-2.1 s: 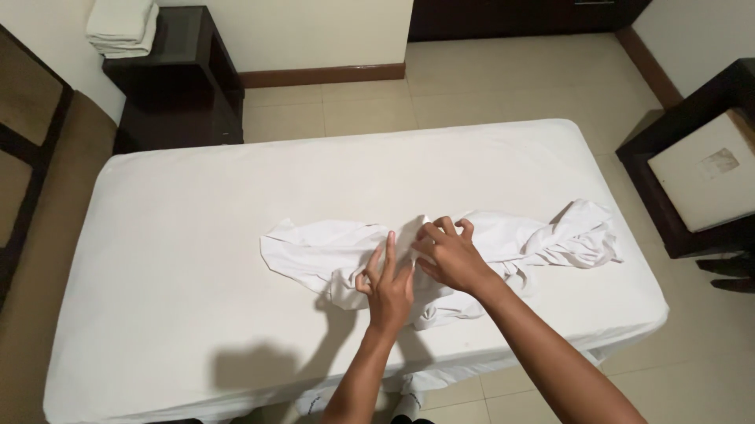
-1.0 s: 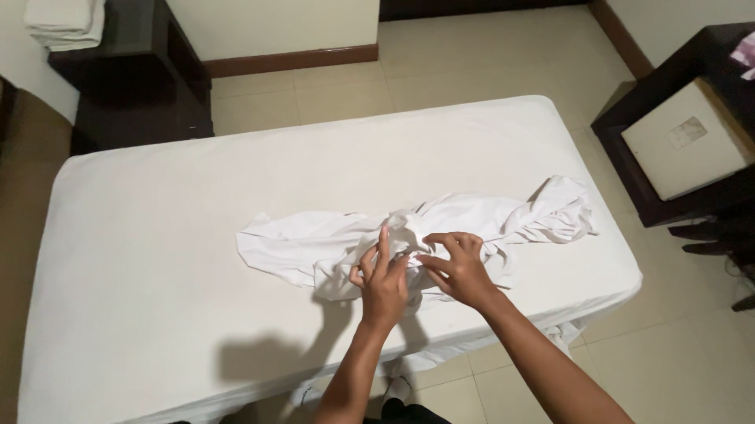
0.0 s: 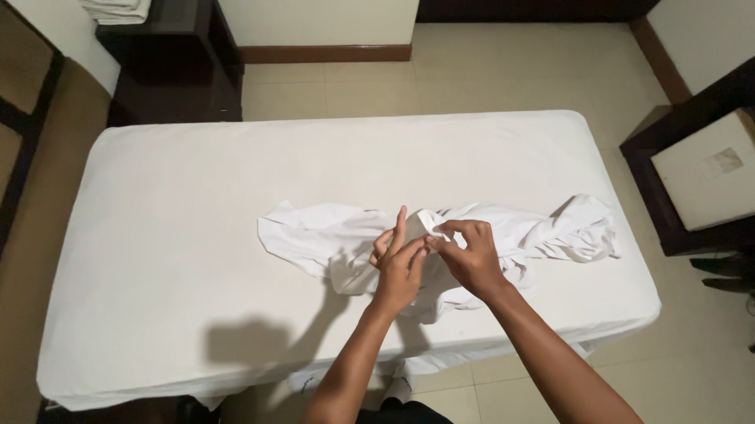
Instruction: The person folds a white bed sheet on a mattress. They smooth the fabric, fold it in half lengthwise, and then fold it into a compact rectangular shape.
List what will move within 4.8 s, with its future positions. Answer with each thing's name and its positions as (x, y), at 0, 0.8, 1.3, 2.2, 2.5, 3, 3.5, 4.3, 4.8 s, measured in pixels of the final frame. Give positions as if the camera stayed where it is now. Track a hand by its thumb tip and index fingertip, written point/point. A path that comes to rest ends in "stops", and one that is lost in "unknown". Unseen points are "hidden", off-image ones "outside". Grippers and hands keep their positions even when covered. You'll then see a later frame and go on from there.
white bed sheet: (436, 253) (443, 249) (441, 246) (448, 245) (442, 248) (451, 252) (453, 247) (466, 251) (447, 245)
left hand: (423, 254)/(430, 242) (430, 250)/(432, 234) (430, 229)/(428, 229) (421, 232)/(419, 229) (429, 239)/(423, 232) (444, 235)/(444, 224) (433, 254)/(431, 250) (415, 220)/(417, 213) (376, 210)/(377, 207)
right hand: (434, 246)/(430, 241) (450, 250)/(443, 242) (450, 254)/(443, 237) (432, 238)/(430, 232) (440, 234)/(440, 229) (452, 222)/(453, 217) (457, 183)/(459, 179) (415, 251)/(423, 215) (450, 252)/(463, 217)

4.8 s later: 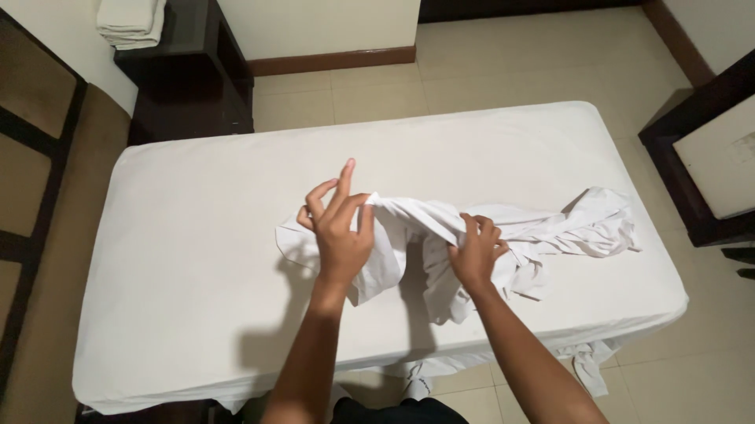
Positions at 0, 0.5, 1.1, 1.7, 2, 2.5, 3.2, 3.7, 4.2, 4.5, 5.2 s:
white bed sheet: (446, 241) (448, 229) (446, 236) (441, 248) (438, 249) (422, 259) (388, 257) (395, 254) (385, 253) (387, 234) (387, 234)
left hand: (372, 208)/(372, 205) (359, 217)/(357, 214) (395, 250)/(388, 232) (416, 257)/(416, 247) (407, 260)/(410, 246) (358, 254)/(361, 237) (222, 231)/(221, 218) (138, 252)/(138, 240) (160, 277)/(144, 257) (216, 273)/(199, 247) (376, 280)/(375, 256)
right hand: (452, 250)/(463, 214) (466, 226)/(459, 218) (460, 223)/(449, 212) (430, 256)/(426, 247) (422, 261)/(417, 253) (441, 248)/(435, 240) (387, 241)/(379, 230) (313, 250)/(302, 238) (270, 266)/(263, 245) (297, 268)/(292, 238) (436, 279)/(439, 248)

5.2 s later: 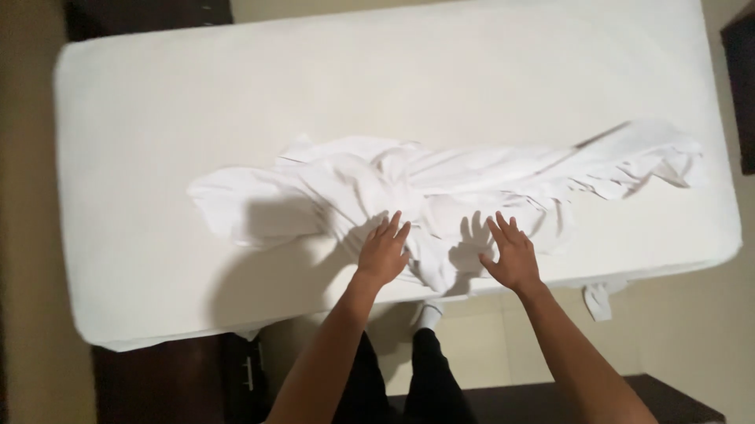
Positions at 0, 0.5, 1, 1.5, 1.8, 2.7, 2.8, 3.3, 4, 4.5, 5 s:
white bed sheet: (413, 198) (413, 198) (427, 184) (433, 190) (444, 206) (453, 240) (455, 241) (430, 235) (470, 208) (482, 198) (477, 205)
left hand: (408, 255)/(409, 224) (463, 261)/(455, 213) (458, 228)/(452, 220) (467, 262)/(477, 245) (487, 299)/(502, 276) (506, 299)/(536, 278) (517, 297)/(557, 278) (518, 248)/(545, 222) (583, 230)/(591, 202) (542, 237)/(532, 204) (581, 238)/(587, 221)
right hand: (480, 257)/(489, 219) (490, 263)/(489, 213) (492, 253)/(489, 221) (497, 276)/(498, 225) (543, 291)/(524, 248) (561, 350)/(594, 303) (547, 345)/(598, 298) (654, 254)/(644, 217) (594, 238)/(604, 188) (675, 247)/(642, 227) (627, 242)/(623, 197)

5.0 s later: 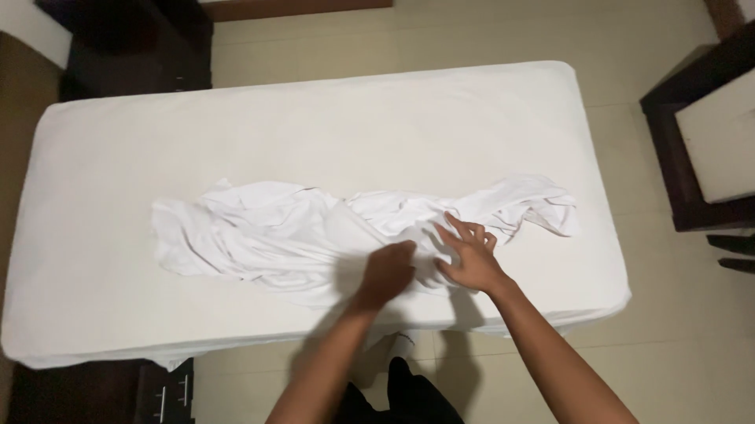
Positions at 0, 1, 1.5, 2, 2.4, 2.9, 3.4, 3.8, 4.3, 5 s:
white bed sheet: (354, 238) (363, 231) (314, 238) (270, 248) (208, 254) (325, 246) stops
left hand: (407, 263)/(411, 249) (362, 217)/(365, 216) (259, 211)/(262, 200) (67, 244)/(74, 234) outside outside (131, 279)/(113, 263) (256, 265)/(250, 247) (354, 270)/(347, 254) (397, 271)/(390, 252)
right hand: (437, 266)/(433, 227) (428, 262)/(421, 250) (368, 249)/(360, 227) (309, 226)/(300, 208) (219, 205)/(198, 185) (128, 246)/(93, 217) (237, 253)/(221, 225) (349, 258)/(342, 233) (423, 244)/(416, 218) (421, 237)/(419, 211)

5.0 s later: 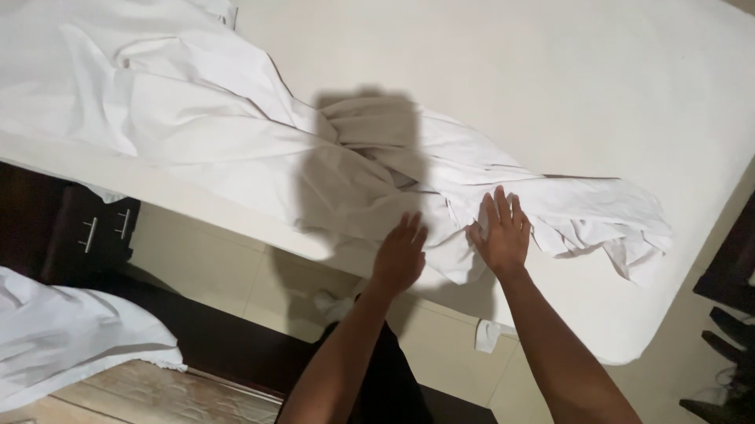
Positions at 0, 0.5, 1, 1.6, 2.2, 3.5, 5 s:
white bed sheet: (342, 153) (343, 154) (332, 127) (315, 144) (337, 169) (383, 250) (371, 286)
left hand: (421, 256)/(425, 229) (424, 262)/(420, 234) (441, 299)/(430, 266) (512, 422)/(440, 389) outside outside outside
right hand: (471, 227)/(488, 196) (487, 222)/(484, 202) (487, 276)/(479, 250) outside/(502, 406) outside outside outside

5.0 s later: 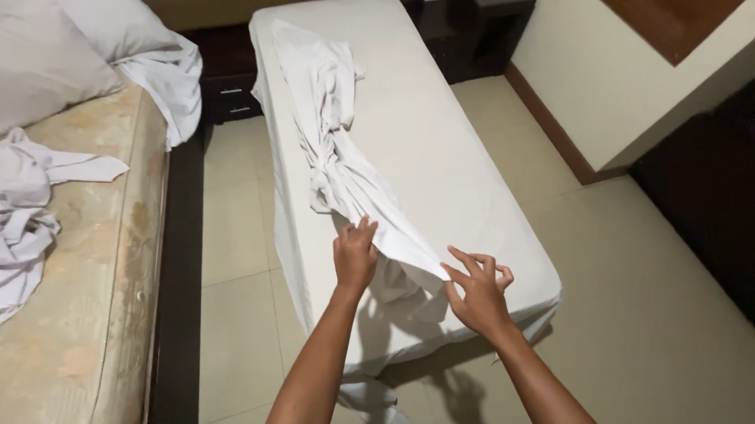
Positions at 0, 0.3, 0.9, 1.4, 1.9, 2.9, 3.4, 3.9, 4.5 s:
white bed sheet: (348, 174) (346, 168) (353, 164) (363, 176) (373, 200) (396, 206) (401, 203) (408, 206) (416, 203)
left hand: (369, 246)/(375, 223) (401, 269)/(409, 248) (384, 244)/(385, 219) (385, 232)/(388, 218) (462, 263)/(464, 249) (498, 276)/(500, 257) (450, 245)/(454, 238) (492, 273)/(512, 250) (510, 289)/(494, 247)
right hand: (451, 284)/(440, 265) (406, 294)/(413, 252) (438, 271)/(424, 249) (480, 272)/(472, 250) (489, 272)/(472, 250) (502, 283)/(495, 257) (540, 283)/(526, 266) (519, 279)/(515, 257) (528, 279)/(499, 261)

